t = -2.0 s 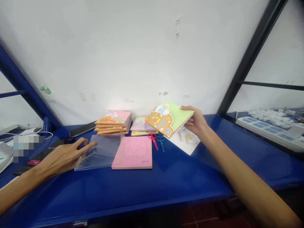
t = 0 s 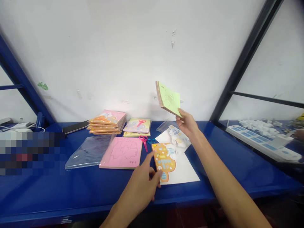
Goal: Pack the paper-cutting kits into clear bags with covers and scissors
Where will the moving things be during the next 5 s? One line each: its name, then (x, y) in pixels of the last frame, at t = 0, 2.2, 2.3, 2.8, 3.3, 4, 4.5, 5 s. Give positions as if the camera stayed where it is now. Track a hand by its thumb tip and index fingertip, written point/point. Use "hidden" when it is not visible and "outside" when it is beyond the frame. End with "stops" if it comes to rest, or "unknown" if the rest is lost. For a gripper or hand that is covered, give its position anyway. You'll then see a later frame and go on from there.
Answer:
green butterfly paper stack: (169, 99) hidden hidden (122, 196) stops
orange printed cover: (173, 165) (182, 168) stops
right hand: (176, 109)/(177, 109) (151, 134)/(146, 138) (153, 129)/(149, 134) (193, 110)/(192, 117) (202, 122)/(203, 123) (196, 123)/(196, 125) stops

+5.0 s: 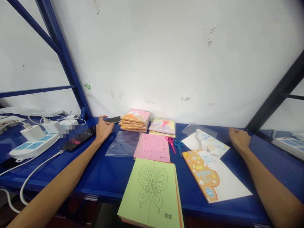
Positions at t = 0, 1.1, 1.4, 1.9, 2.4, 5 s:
green butterfly paper stack: (152, 191) (152, 191) (152, 191) (152, 191) (152, 191) (143, 155)
white and blue rabbit cover: (206, 144) (206, 144) (206, 144) (206, 144) (206, 144) (186, 136)
left hand: (113, 124)/(108, 117) (114, 124)/(111, 119) (114, 124)/(110, 120) (114, 124)/(110, 120) (113, 124)/(109, 119) (148, 170)/(150, 176)
right hand: (230, 128)/(229, 132) (226, 129)/(225, 132) (226, 128)/(224, 132) (225, 128)/(224, 132) (224, 126)/(222, 131) (193, 118)/(191, 125)

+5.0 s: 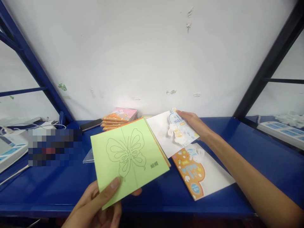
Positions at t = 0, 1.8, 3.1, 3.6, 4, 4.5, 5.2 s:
green butterfly paper stack: (128, 157) (127, 161) (55, 145) (30, 150) (66, 151) (109, 161) (132, 166)
white and blue rabbit cover: (172, 132) (144, 163) (79, 141) (50, 143) (76, 150) (116, 166) (135, 181)
clear plastic bag: (89, 156) (89, 156) (89, 156) (89, 156) (78, 198) outside outside
right hand: (176, 112)/(175, 119) (146, 166)/(138, 155) (144, 141)/(154, 153) (120, 149)/(125, 153) (135, 147)/(144, 148) (133, 174)/(141, 177) (139, 174)/(142, 174)

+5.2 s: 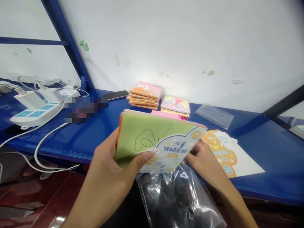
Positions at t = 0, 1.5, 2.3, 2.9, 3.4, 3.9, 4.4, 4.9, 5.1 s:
green butterfly paper stack: (157, 139) (148, 150) (157, 168) (165, 177) (166, 109) (131, 127) (136, 129) stops
white and blue rabbit cover: (171, 152) (156, 167) (162, 184) (168, 198) (159, 131) (133, 139) stops
clear plastic bag: (178, 198) (200, 194) (207, 207) (197, 210) (160, 155) (132, 131) (138, 132) stops
blue scissors: (193, 126) (193, 126) (193, 126) (193, 126) (193, 126) (193, 126) (191, 123) (184, 111) (162, 108)
left hand: (151, 146)/(142, 134) (142, 158)/(144, 129) (148, 172)/(154, 141) (153, 181)/(156, 142) (143, 146)/(144, 126) (115, 118)/(112, 107) (119, 116)/(120, 115) (121, 118)/(120, 115) (122, 118)/(121, 116)
right hand: (176, 147)/(175, 148) (188, 139)/(183, 153) (192, 154)/(178, 151) (190, 191)/(175, 178) (186, 134)/(174, 121) (190, 108)/(183, 98) (190, 124)/(193, 121) (180, 114)/(182, 100) (159, 109)/(161, 103)

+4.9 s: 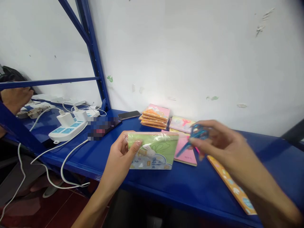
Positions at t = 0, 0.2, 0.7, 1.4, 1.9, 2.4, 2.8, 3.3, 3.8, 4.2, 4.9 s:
green butterfly paper stack: (151, 149) (152, 150) (152, 150) (158, 153) (162, 155) (163, 154) (164, 154) (164, 156) (171, 183) (172, 196) (172, 198)
white and blue rabbit cover: (150, 159) (150, 159) (150, 160) (155, 164) (160, 165) (163, 165) (162, 165) (160, 166) (166, 194) (167, 208) (167, 209)
clear plastic bag: (151, 151) (152, 151) (152, 152) (158, 155) (162, 156) (163, 155) (164, 155) (164, 157) (171, 185) (172, 198) (172, 200)
blue scissors: (194, 137) (176, 134) (160, 139) (164, 157) (168, 159) (169, 159) (169, 162) (165, 170) (175, 199) (177, 213) (178, 212)
left hand: (142, 139)/(139, 137) (143, 140)/(140, 137) (143, 139)/(142, 139) (148, 146)/(142, 142) (155, 156)/(150, 140) (158, 155)/(151, 144) (160, 155)/(152, 145) (153, 150)/(150, 146) (161, 157)/(158, 159) (156, 167)/(148, 161) (158, 168)/(163, 172)
right hand: (190, 139)/(191, 127) (173, 135)/(174, 130) (161, 136)/(159, 128) (172, 142)/(169, 132) (177, 147)/(176, 135) (178, 150)/(178, 134) (180, 151)/(177, 131) (187, 147)/(186, 138) (190, 160)/(186, 160) (187, 170)/(182, 170) (194, 175)/(184, 171)

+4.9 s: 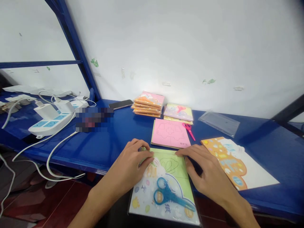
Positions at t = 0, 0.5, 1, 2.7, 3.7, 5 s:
green butterfly paper stack: (164, 183) (168, 182) (170, 182) (182, 108) stops
white and blue rabbit cover: (160, 193) (164, 195) (172, 199) (178, 109) stops
clear plastic bag: (164, 185) (168, 184) (170, 185) (182, 108) stops
blue scissors: (170, 195) (171, 196) (178, 200) (185, 110) stops
left hand: (150, 156)/(156, 159) (159, 168)/(163, 164) (167, 170)/(172, 169) unknown
right hand: (187, 160)/(177, 156) (183, 162)/(169, 155) (189, 164)/(175, 158) (195, 110)/(200, 120) (182, 138)/(189, 144) (185, 136)/(186, 119)

